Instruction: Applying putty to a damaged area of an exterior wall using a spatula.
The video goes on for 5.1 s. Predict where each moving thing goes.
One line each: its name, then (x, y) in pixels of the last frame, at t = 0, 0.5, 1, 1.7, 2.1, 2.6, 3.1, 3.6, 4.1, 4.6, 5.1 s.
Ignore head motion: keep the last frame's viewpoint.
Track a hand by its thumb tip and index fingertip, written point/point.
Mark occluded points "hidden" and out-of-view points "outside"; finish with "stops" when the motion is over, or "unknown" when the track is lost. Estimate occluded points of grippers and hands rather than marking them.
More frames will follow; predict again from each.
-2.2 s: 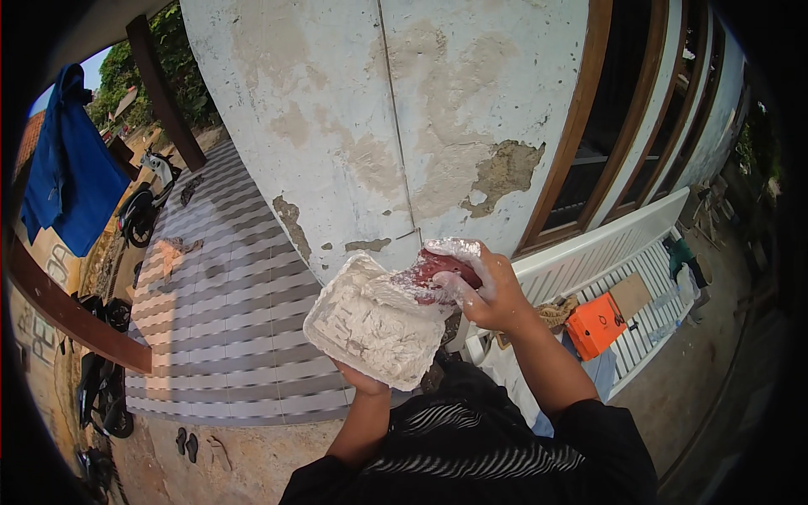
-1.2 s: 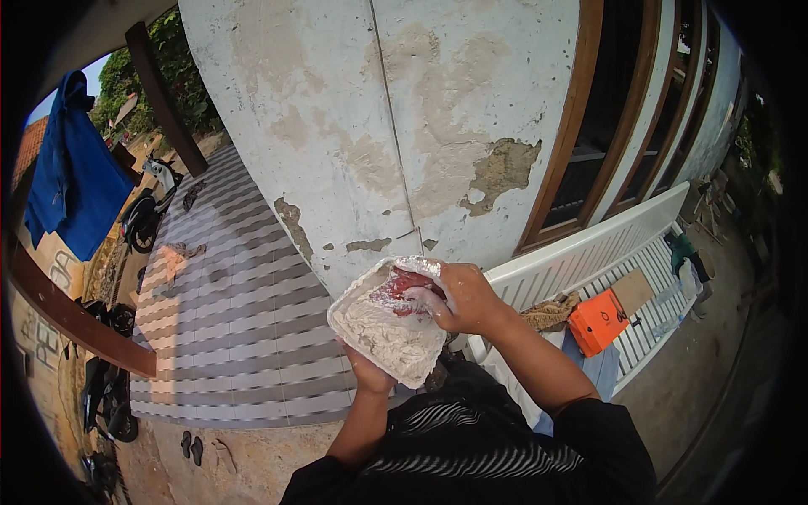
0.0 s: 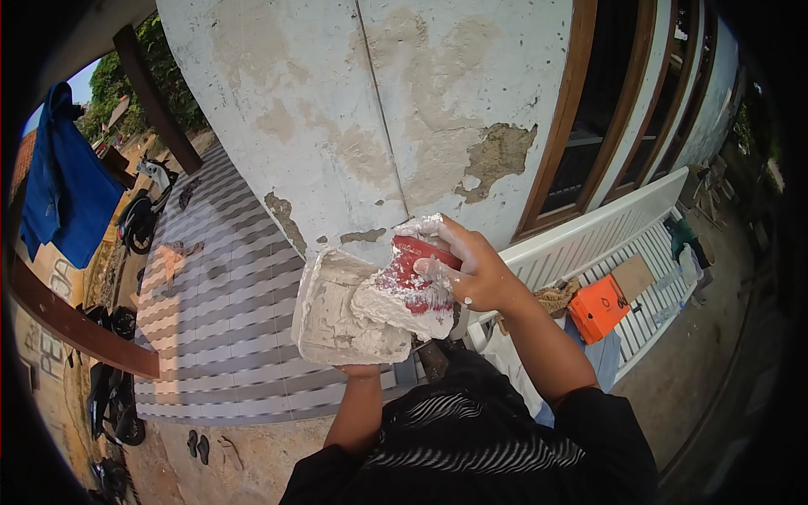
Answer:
clear plastic tub of putty: (347, 309) (372, 309) (340, 302) hidden hidden hidden (344, 313) (344, 322) (361, 294) (381, 253) (372, 261)
red putty spatula: (409, 280) (391, 282) (404, 285) (403, 305) (401, 310) (394, 323) (408, 288) (480, 262) (521, 235) (522, 194) (489, 170)
left hand: (310, 369)/(323, 299) (319, 335)/(339, 285) (321, 354)/(306, 298) unknown
right hand: (419, 263)/(411, 230) (409, 278)/(391, 248) (411, 270)/(396, 240) (405, 288)/(397, 266) (403, 291)/(393, 260) (392, 306)/(385, 276) (422, 274)/(422, 250) (492, 267)/(479, 255) (531, 244)/(527, 234) (524, 205)/(525, 192) (492, 178)/(491, 167)

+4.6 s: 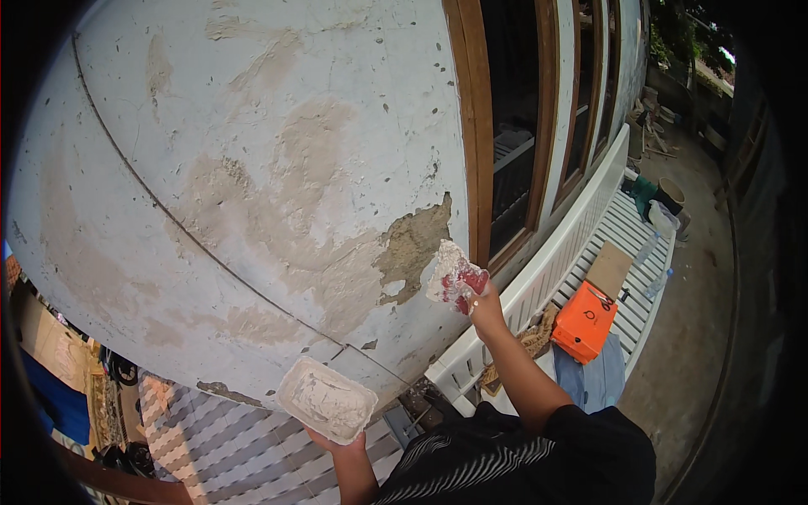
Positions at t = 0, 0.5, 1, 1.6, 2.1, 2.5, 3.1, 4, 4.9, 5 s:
red putty spatula: (456, 278) (407, 270) (367, 275) (381, 259) (400, 254) (373, 284) (371, 302) (419, 246) (367, 283) (372, 287)
right hand: (461, 291)/(458, 274) (413, 280)/(409, 264) (371, 296)/(375, 272) (372, 289)/(383, 271) (399, 280)/(410, 256) (377, 309)/(382, 286) (382, 322)/(379, 298) (414, 262)/(425, 240) (370, 307)/(376, 283) (375, 315)/(381, 289)

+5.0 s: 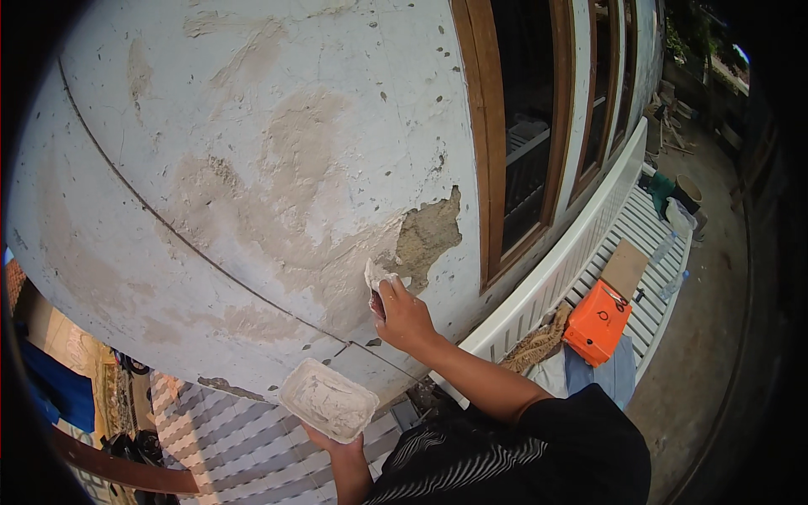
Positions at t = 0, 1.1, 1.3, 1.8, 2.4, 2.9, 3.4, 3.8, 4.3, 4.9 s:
red putty spatula: (376, 285) (362, 285) (382, 282) (375, 311) (394, 298) (384, 288) (374, 292) (380, 278) (393, 252) (394, 261)
right hand: (379, 314)/(385, 288) (370, 316)/(363, 293) (389, 309)/(386, 289) (385, 332)/(382, 315) (399, 320)/(397, 303) (387, 318)/(382, 296) (379, 320)/(374, 298) (381, 305)/(381, 283) (391, 287)/(394, 267) (395, 291)/(398, 273)

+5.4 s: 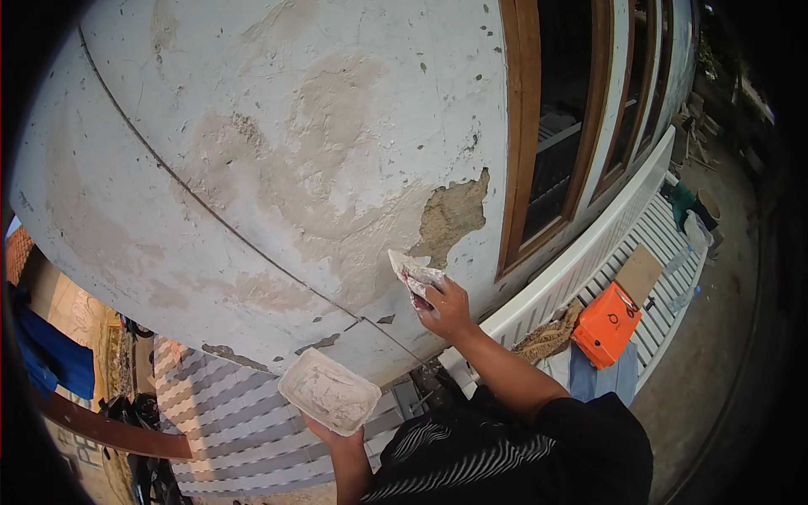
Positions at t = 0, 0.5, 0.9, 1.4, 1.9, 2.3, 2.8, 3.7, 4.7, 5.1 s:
clear plastic tub of putty: (328, 393) (331, 389) (335, 386) (329, 386) (333, 380) (331, 382) (326, 397) (340, 426) (319, 459) (313, 466)
red putty spatula: (413, 276) (381, 316) (410, 243) (431, 257) (410, 266) (385, 290) (413, 248) (394, 395) (357, 438) (334, 451)
left hand: (300, 397)/(308, 373) (302, 394)/(310, 370) (305, 390)/(314, 366) (300, 391)/(309, 367) (302, 385)/(311, 360) (301, 388)/(309, 363) (299, 402)/(304, 378) (301, 437)/(312, 403) (287, 484)/(289, 441) (281, 494)/(280, 450)
right hand: (416, 299)/(415, 285) (390, 340)/(382, 324) (408, 273)/(408, 255) (422, 285)/(425, 265) (413, 291)/(411, 273) (392, 315)/(381, 302) (414, 278)/(414, 261) (409, 380)/(399, 372) (376, 437)/(377, 405) (360, 455)/(363, 428)

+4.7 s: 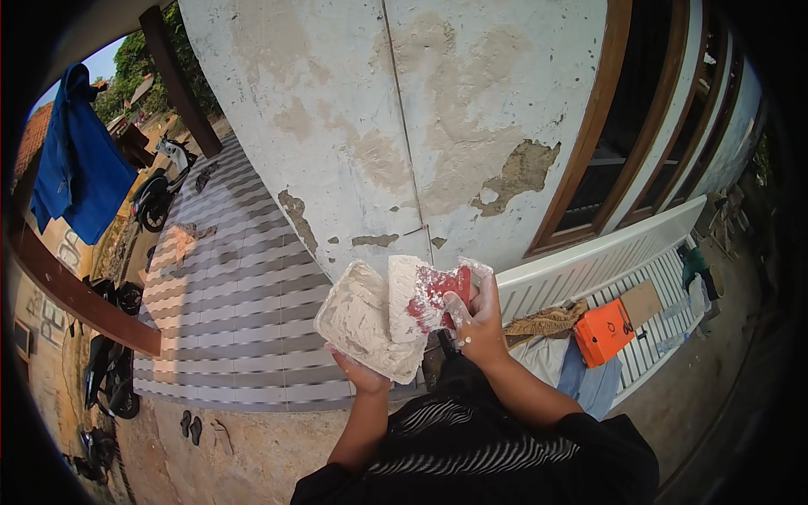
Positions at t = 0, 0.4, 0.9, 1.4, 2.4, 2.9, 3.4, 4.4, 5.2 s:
clear plastic tub of putty: (367, 324) (363, 327) (387, 340) (358, 323) (390, 334) (427, 355) (421, 350) (408, 340) (412, 335)
red putty spatula: (427, 297) (417, 289) (405, 312) (429, 302) (415, 288) (412, 302) (418, 282) (418, 283) (421, 288)
left hand: (323, 345)/(339, 302) (314, 353)/(330, 307) (335, 354)/(352, 311) (309, 347)/(327, 297) (341, 336)/(364, 300) (377, 335)/(413, 313) (370, 339)/(404, 315) (358, 337)/(386, 307) (363, 337)/(384, 306)
right hand: (447, 297)/(457, 267) (443, 296)/(457, 265) (431, 319)/(429, 303) (443, 318)/(448, 296) (432, 304)/(441, 267) (445, 294)/(427, 264) (445, 279)/(435, 252) (438, 288)/(431, 273) (438, 300)/(435, 284)

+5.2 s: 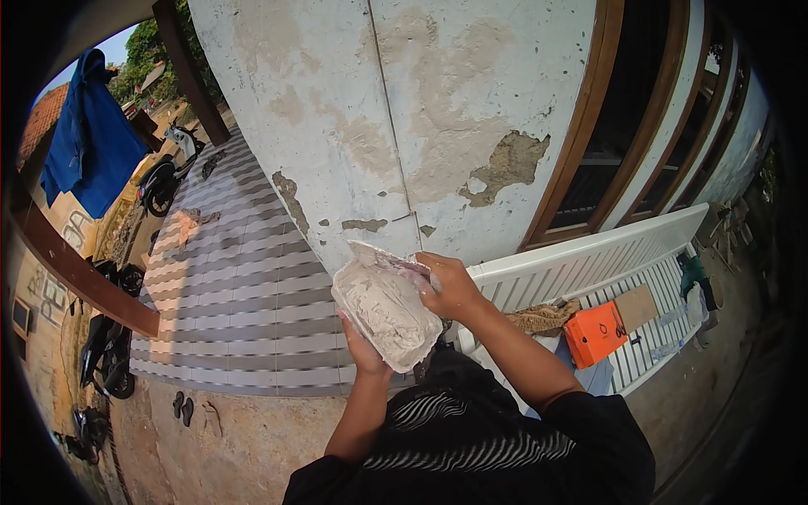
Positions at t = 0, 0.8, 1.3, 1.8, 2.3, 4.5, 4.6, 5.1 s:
red putty spatula: (395, 265) (416, 264) (411, 263) (408, 264) (417, 261) (395, 273) (396, 257) (409, 253)
left hand: (338, 310)/(362, 282) (334, 313)/(357, 279) (341, 317)/(362, 284) (347, 316)/(369, 285) (357, 320)/(376, 291) (346, 291)/(377, 274) (338, 291)/(369, 272) (337, 297)/(367, 278)
right hand: (411, 277)/(409, 262) (419, 287)/(424, 273) (417, 288)/(422, 269) (415, 285)/(422, 266) (421, 282)/(430, 275) (407, 285)/(406, 275) (408, 277)/(407, 268) (411, 273)/(410, 268)

